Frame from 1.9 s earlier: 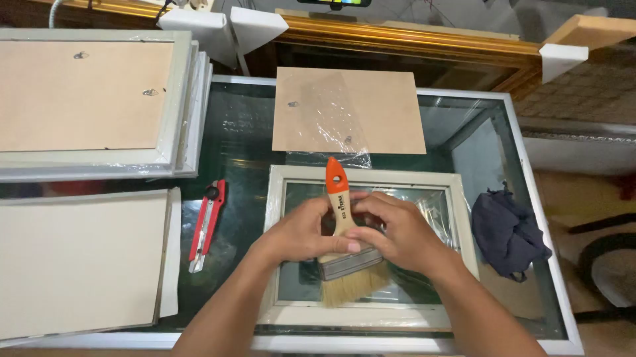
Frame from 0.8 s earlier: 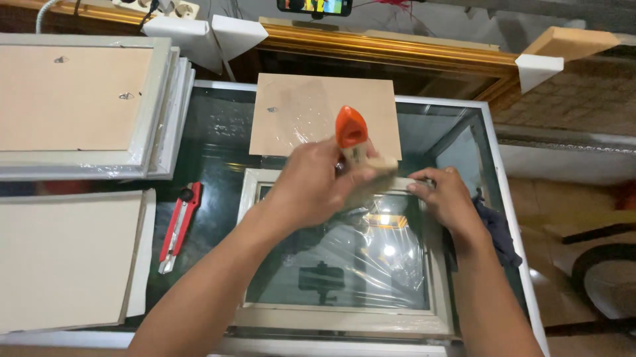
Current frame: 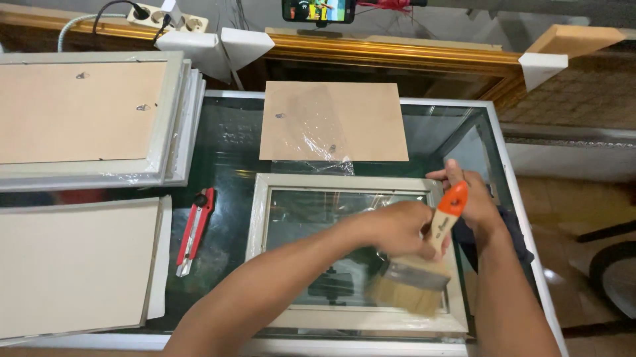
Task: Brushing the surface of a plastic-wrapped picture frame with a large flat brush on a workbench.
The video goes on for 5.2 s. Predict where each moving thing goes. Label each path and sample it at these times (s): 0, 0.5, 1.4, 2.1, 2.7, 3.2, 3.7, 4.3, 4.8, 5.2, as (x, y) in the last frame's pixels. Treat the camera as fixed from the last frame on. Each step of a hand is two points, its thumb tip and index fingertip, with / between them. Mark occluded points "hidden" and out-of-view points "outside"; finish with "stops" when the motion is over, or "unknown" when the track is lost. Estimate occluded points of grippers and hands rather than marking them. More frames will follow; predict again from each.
wide paintbrush with orange-tipped handle: (425, 256) (414, 187) (406, 205) (256, 222) (281, 244) (374, 261) (217, 251) (287, 126) (328, 311) (357, 195)
left hand: (435, 264)/(433, 249) (421, 189)/(417, 174) (406, 202)/(406, 189) (262, 220)/(263, 208) (282, 249)/(284, 234) (372, 265)/(371, 254) (219, 254)/(213, 224) (293, 134)/(285, 118) (326, 348)/(346, 336) (353, 206)/(364, 199)
right hand: (451, 163)/(431, 176) (445, 160)/(434, 179) (426, 187)/(429, 175) (434, 173)/(433, 178) stops

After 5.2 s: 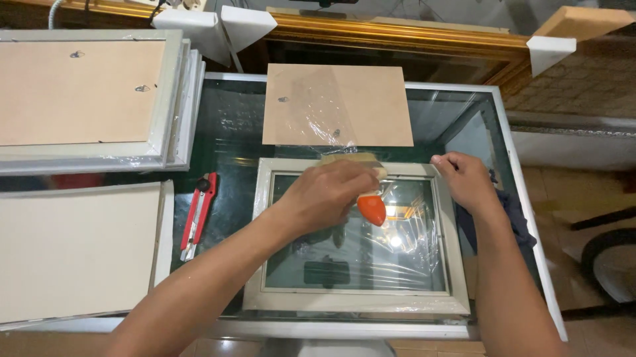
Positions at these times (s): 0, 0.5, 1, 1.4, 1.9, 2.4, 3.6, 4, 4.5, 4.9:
wide paintbrush with orange-tipped handle: (362, 180) (402, 244) (451, 309) (428, 215) (509, 205) (279, 210) (488, 271) (287, 236) (475, 206) (298, 191)
left hand: (357, 192)/(369, 185) (406, 248)/(421, 241) (479, 340)/(492, 336) (440, 225)/(429, 196) (264, 164)/(264, 160) (269, 163)/(268, 163) (264, 162)/(264, 165) (263, 159)/(257, 149) stops
right hand: (438, 161)/(438, 169) (445, 155)/(435, 168) (464, 144)/(442, 160) (429, 249)/(418, 227) (500, 193)/(490, 183) (268, 206)/(260, 196) (483, 268)/(471, 250) (279, 237)/(285, 251) (456, 198)/(480, 209) (281, 185)/(279, 176)

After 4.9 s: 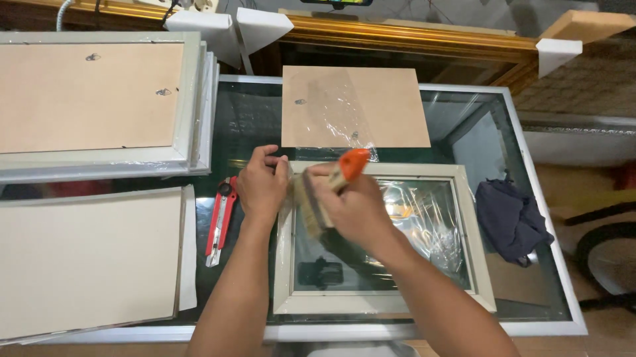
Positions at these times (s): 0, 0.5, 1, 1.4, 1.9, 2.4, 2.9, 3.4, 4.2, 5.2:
wide paintbrush with orange-tipped handle: (326, 190) (491, 169) (315, 148) (322, 292) (347, 157) (518, 154) (477, 265) (447, 207) (430, 269) (341, 190)
clear plastic film: (334, 115) (334, 115) (334, 115) (334, 115) (334, 115) (334, 115) (334, 115) (355, 115) (371, 110) (356, 114)
left hand: (283, 162)/(277, 152) (281, 161)/(274, 151) (270, 155)/(273, 150) (267, 155)/(270, 148) (272, 156)/(268, 148) (290, 161)/(274, 149) (289, 162)/(289, 157) (372, 133)/(376, 113) (382, 127)/(390, 105) (284, 162)/(280, 153)
right hand: (310, 185)/(304, 176) (486, 164)/(482, 164) (306, 153)/(301, 131) (321, 311)/(310, 300) (343, 154)/(340, 142) (512, 152)/(509, 139) (480, 280)/(451, 260) (436, 220)/(425, 202) (434, 289)/(399, 267) (344, 207)/(324, 189)

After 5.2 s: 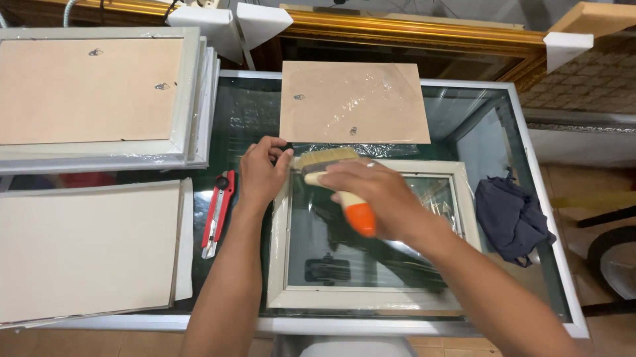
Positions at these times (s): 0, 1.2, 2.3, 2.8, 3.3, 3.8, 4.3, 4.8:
wide paintbrush with orange-tipped handle: (340, 183) (449, 222) (337, 184) (502, 174) (466, 200) (340, 178) (330, 313) (334, 313)
right hand: (343, 201)/(323, 182) (437, 226)/(443, 201) (328, 188)/(328, 167) (496, 167)/(503, 157) (462, 202)/(460, 182) (340, 191)/(332, 170) (341, 328)/(336, 322) (340, 329)/(327, 312)

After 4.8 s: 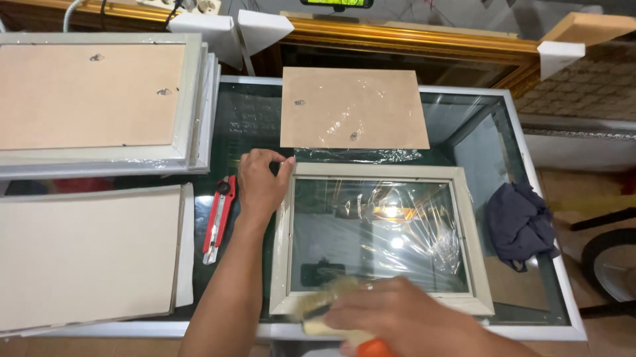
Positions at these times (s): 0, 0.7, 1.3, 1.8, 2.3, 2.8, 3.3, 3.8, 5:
wide paintbrush with orange-tipped handle: (340, 325) (393, 247) (457, 230) (491, 331) (339, 295) (508, 259) (491, 233) (357, 175) (467, 231)
left hand: (289, 163)/(283, 164) (287, 162)/(280, 166) (290, 160)/(283, 164) (292, 160)/(284, 164) (292, 162)/(284, 168) (293, 159)/(285, 165) (289, 158)/(285, 166) (281, 151)/(286, 162) (294, 163)/(285, 165)
right hand: (346, 342)/(333, 323) (399, 261)/(379, 250) (473, 252)/(456, 233) outside/(486, 334) (336, 306)/(332, 283) (500, 254)/(510, 236) (492, 234)/(490, 214) (352, 176)/(349, 161) (471, 243)/(452, 232)

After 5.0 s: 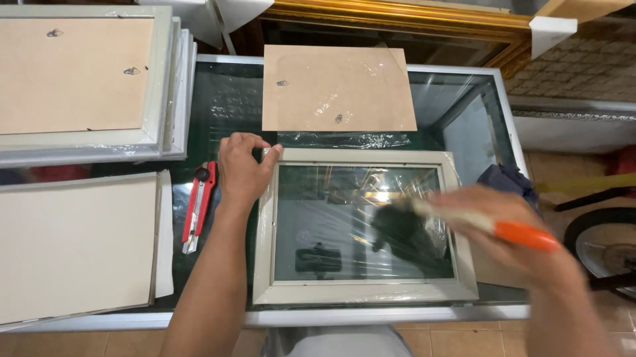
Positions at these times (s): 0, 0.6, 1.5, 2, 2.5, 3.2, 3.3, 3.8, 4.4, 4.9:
wide paintbrush with orange-tipped handle: (449, 216) (438, 249) (351, 278) (289, 196) (447, 245) (337, 249) (386, 241) (424, 211) (520, 206) (346, 195)
left hand: (276, 150)/(266, 152) (275, 150)/(267, 155) (266, 150)/(266, 150) (232, 137)/(234, 125) (270, 151)/(272, 146) (276, 148)/(272, 153) (277, 147)/(272, 153) (279, 150)/(275, 153) stops
right hand: (453, 228)/(434, 218) (436, 260)/(413, 248) (344, 291)/(321, 270) (292, 221)/(270, 200) (447, 243)/(440, 220) (329, 257)/(326, 225) (383, 249)/(385, 214) (418, 206)/(423, 194) (522, 202)/(519, 182) (342, 195)/(342, 175)

